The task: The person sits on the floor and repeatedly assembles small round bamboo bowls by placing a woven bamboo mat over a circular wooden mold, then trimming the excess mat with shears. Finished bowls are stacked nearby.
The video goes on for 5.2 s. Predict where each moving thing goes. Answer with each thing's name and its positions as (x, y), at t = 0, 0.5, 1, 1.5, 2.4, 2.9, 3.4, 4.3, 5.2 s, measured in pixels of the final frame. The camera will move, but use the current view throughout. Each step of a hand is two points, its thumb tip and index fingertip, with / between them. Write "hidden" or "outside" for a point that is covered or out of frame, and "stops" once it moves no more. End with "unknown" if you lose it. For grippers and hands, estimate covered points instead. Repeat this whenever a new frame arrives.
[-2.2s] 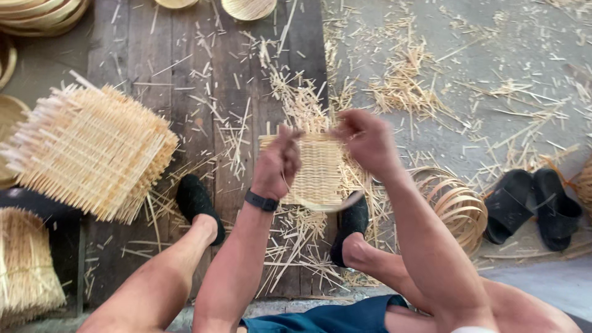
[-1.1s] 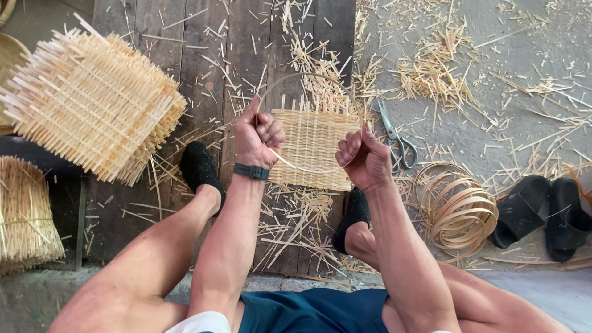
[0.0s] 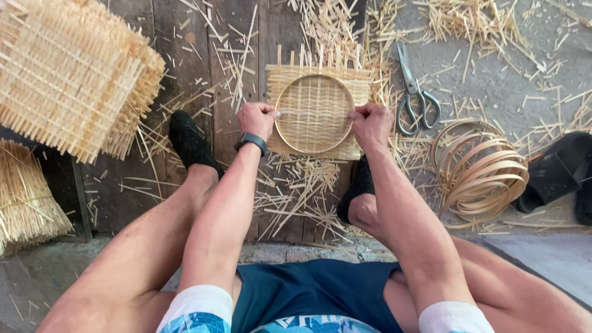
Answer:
bamboo hoop: (314, 114) (316, 115) (319, 120) (331, 108) (325, 119) (317, 118) (322, 120) stops
woven bamboo mat: (316, 111) (316, 111) (316, 111) (332, 102) (326, 115) (323, 116) (329, 114) (325, 116) (324, 119)
round wooden mold: hidden hidden hidden hidden hidden (330, 115) (342, 112) (329, 111) (331, 114)
metal shears: (413, 93) (413, 93) (413, 93) (413, 93) (413, 93) (416, 89) (385, 112) (367, 117) (367, 115)
left hand: (278, 114)/(273, 110) (278, 113)/(274, 110) (282, 113)/(276, 109) (319, 79)/(322, 78) (331, 95)/(323, 82) (305, 148)/(314, 145) (337, 133)/(329, 97) (330, 139)/(327, 92) (335, 145)/(333, 93)
right hand: (354, 115)/(356, 112) (354, 113)/(357, 109) (357, 121)/(362, 117) (304, 136)/(302, 108) (368, 57)/(362, 55) (417, 122)/(419, 120) (393, 131)/(399, 129) (375, 127)/(392, 116) (381, 122)/(395, 116)

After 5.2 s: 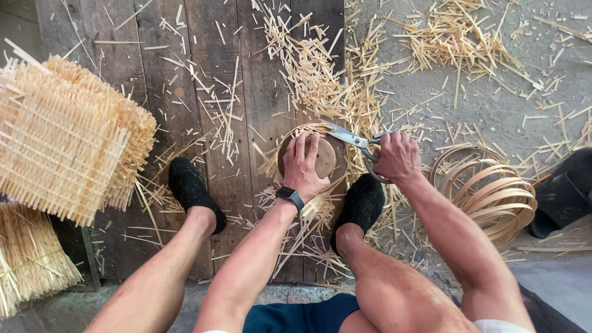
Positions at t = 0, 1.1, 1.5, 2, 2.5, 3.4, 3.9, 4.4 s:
bamboo hoop: (312, 159) (311, 163) (306, 159) (306, 159) (311, 156) (317, 159) (325, 163) (321, 165)
metal shears: (362, 143) (354, 141) (363, 139) (362, 143) (361, 141) (428, 124) (424, 129) (424, 129)
left hand: (327, 180)/(318, 133) (308, 192)/(330, 151) (326, 177)/(309, 135) (326, 179)/(314, 136) (325, 177)/(324, 134) (320, 137)/(303, 112) (337, 134)/(331, 130) (291, 161)/(289, 159)
right hand: (376, 151)/(391, 144) (370, 151)/(384, 135) (374, 152)/(395, 137) (372, 154)/(391, 142) (368, 153)/(386, 139) (416, 147)/(439, 140) (353, 160)/(356, 162) (352, 170)/(355, 171)

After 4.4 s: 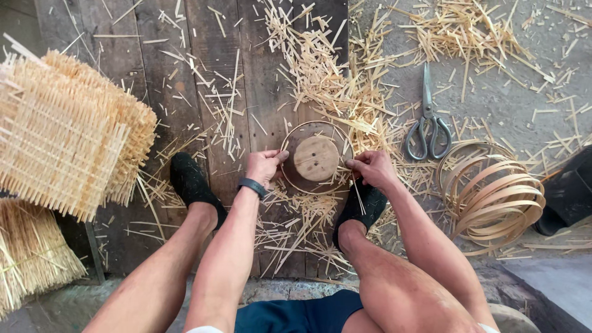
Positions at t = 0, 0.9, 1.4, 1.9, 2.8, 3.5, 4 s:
bamboo hoop: (316, 157) (288, 153) (320, 150) (270, 176) hidden hidden hidden
woven bamboo mat: hidden hidden (318, 152) (261, 183) outside stops
round wooden mold: (315, 158) (290, 157) (328, 167) (358, 171) (280, 141) (291, 160) hidden
woven bamboo mat: hidden hidden hidden (25, 142) (25, 142) (217, 127) (286, 146)
left hand: (287, 154)/(284, 152) (267, 166)/(268, 160) (312, 173)/(305, 145) (236, 184)/(241, 192) (174, 122)/(140, 97) (265, 164)/(271, 168) (256, 151)/(251, 143)
right hand: (348, 163)/(352, 164) (390, 132)/(382, 139) (316, 173)/(336, 151) (376, 182)/(370, 170) (322, 161)/(316, 153) (343, 141)/(322, 146) (325, 148)/(329, 143)

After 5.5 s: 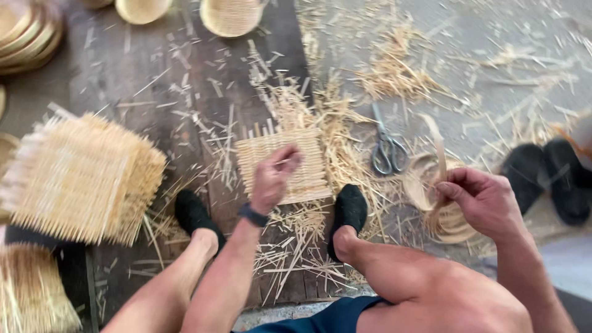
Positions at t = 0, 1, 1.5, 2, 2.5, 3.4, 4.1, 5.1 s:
bamboo hoop: (435, 171) (326, 230) (294, 174) (278, 161) (277, 163) (282, 167) (284, 165) (286, 170)
left hand: (298, 157)/(297, 146) (267, 143)/(282, 182) (236, 146)/(250, 160) (233, 147)/(239, 160) (234, 153)/(243, 159) (253, 167)/(249, 163) (256, 171)/(251, 168) (256, 172)/(252, 168)
right hand: (440, 186)/(436, 182) (298, 176)/(285, 173) (334, 128)/(327, 146) (320, 143)/(315, 147) (310, 148)/(308, 149) (314, 160)/(317, 154) (312, 159)/(316, 155) (299, 166)/(310, 135)

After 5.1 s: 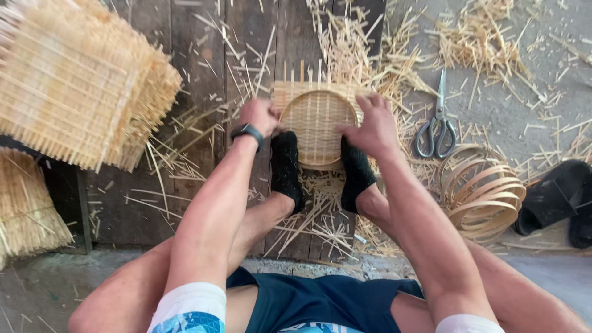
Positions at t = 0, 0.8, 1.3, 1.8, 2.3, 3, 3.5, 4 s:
round wooden mold: hidden hidden hidden hidden hidden hidden (325, 110) (334, 118)
metal shears: (438, 117) (438, 117) (438, 117) (438, 117) (438, 117) (438, 117) (446, 90) (423, 110)
woven bamboo mat: (317, 123) (354, 98) (356, 109) (351, 109) (339, 123) (333, 111) (336, 113) (352, 116)
bamboo hoop: (318, 128) (344, 108) (346, 113) (344, 115) (335, 123) (323, 110) (325, 110) (333, 118)
left hand: (280, 122)/(276, 115) (338, 72)/(342, 65) (341, 81)/(345, 73) (337, 80)/(341, 78) (337, 79)/(340, 80) (336, 88)/(328, 73) (317, 146)/(328, 144) (343, 129)/(337, 94)
right hand: (337, 128)/(360, 94) (311, 140)/(316, 102) (313, 145)/(320, 111) (317, 148)/(320, 110) (345, 90)/(347, 75) (398, 57)/(397, 67) (425, 113)/(432, 109) (408, 130)/(434, 125)

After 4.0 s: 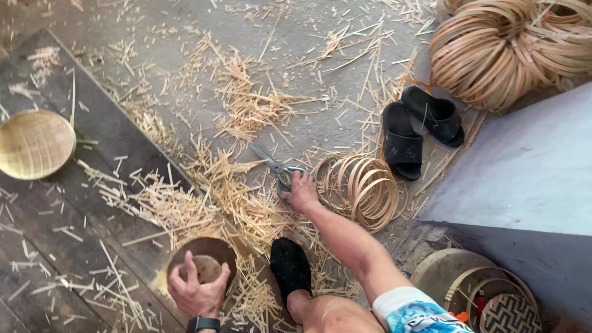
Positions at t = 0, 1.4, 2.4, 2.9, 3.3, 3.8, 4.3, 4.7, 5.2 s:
round wooden mold: (204, 267) (222, 261) (216, 254) (214, 259) (220, 259) (220, 261) (217, 265) (221, 265) (223, 269)
metal shears: (281, 171) (260, 219) (253, 210) (249, 212) (244, 219) (244, 219) (250, 218) (254, 220) (267, 216)
woven bamboo mat: (200, 270) (219, 266) (213, 256) (209, 263) (215, 262) (214, 261) hidden hidden hidden
bamboo hoop: (203, 268) (220, 262) (216, 254) (214, 259) (220, 260) (220, 262) (216, 265) (219, 267) (223, 269)
left hand: (222, 263)/(187, 251) (241, 277)/(216, 242) (234, 268)/(207, 239) (233, 258)/(191, 243) (238, 267)/(209, 237) (244, 267)/(210, 237) (241, 282)/(226, 242) (246, 276)/(225, 242) (247, 286)/(234, 250)
right hand: (284, 196)/(296, 175) (274, 216)/(275, 206) (273, 205)/(273, 196) (267, 215)/(269, 196) (267, 219)/(265, 203) (268, 214)/(264, 202) (271, 210)/(269, 201) (273, 213)/(270, 200) (276, 225)/(285, 206)

